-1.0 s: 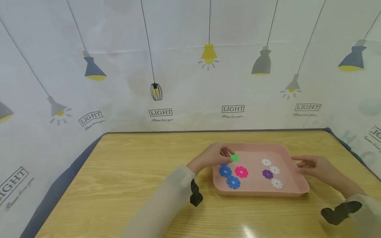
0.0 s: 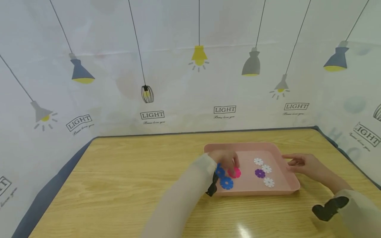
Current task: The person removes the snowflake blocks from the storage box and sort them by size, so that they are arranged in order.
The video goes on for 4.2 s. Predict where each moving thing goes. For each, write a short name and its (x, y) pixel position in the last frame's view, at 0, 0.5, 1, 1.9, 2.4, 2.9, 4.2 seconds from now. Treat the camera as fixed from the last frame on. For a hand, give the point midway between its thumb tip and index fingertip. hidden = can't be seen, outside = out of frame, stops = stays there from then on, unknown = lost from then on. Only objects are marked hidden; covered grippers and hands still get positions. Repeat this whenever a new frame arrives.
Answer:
pink snowflake block: (236, 173) (236, 173) (231, 170) (195, 168) (193, 170) stops
left hand: (235, 169) (234, 170) (231, 163) (196, 162) (194, 164) (192, 165) (223, 152)

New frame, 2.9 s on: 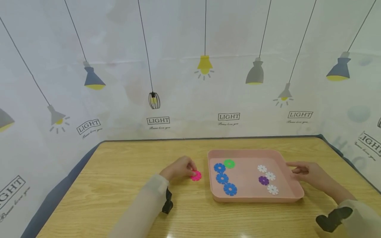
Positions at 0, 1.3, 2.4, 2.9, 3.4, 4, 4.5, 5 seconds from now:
blue snowflake block: (230, 190) (230, 190) (231, 189) (232, 190) (231, 190) (222, 179) (192, 175) (181, 177)
left hand: (196, 170) (227, 157) (235, 183) (232, 185) (231, 185) (223, 173) (195, 169) (182, 172)

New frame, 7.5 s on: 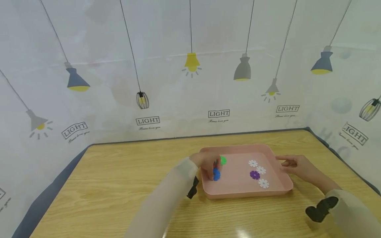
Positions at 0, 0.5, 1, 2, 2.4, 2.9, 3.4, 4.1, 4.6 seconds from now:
blue snowflake block: (215, 175) (208, 170) (179, 171) (158, 179) stops
left hand: (215, 171) (210, 164) (181, 165) (161, 173) (162, 172) (191, 159) (212, 155) (216, 156) (214, 162)

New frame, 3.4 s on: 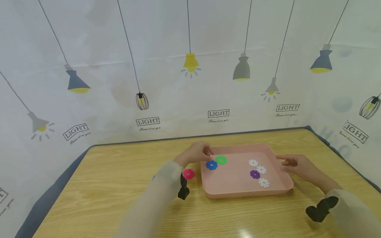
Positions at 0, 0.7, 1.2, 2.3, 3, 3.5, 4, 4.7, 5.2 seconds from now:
blue snowflake block: (212, 165) (212, 165) (211, 164) (212, 165) (194, 156) (163, 164) (144, 179) stops
left hand: (212, 155) (216, 156) (214, 162) (214, 161) (197, 151) (166, 159) (149, 172) (149, 174) (150, 170)

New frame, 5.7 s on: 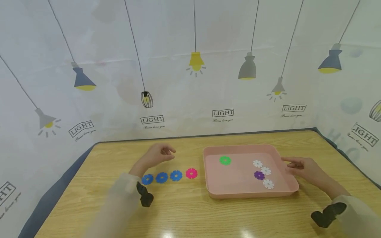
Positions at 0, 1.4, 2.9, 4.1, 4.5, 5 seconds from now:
green snowflake block: (225, 160) (226, 161) (221, 165) (169, 167) (146, 173) (134, 178)
left hand: (176, 153) (226, 157) (223, 161) (174, 163) (151, 167) (141, 172)

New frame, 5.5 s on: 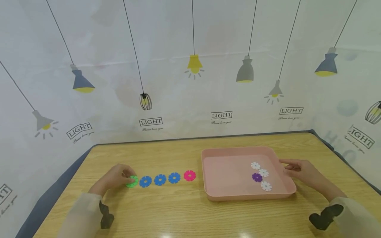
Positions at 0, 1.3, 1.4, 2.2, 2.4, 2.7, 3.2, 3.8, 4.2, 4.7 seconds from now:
left hand: (139, 176) (185, 156) (192, 156) (230, 162) (238, 164) (248, 169) (254, 174) stops

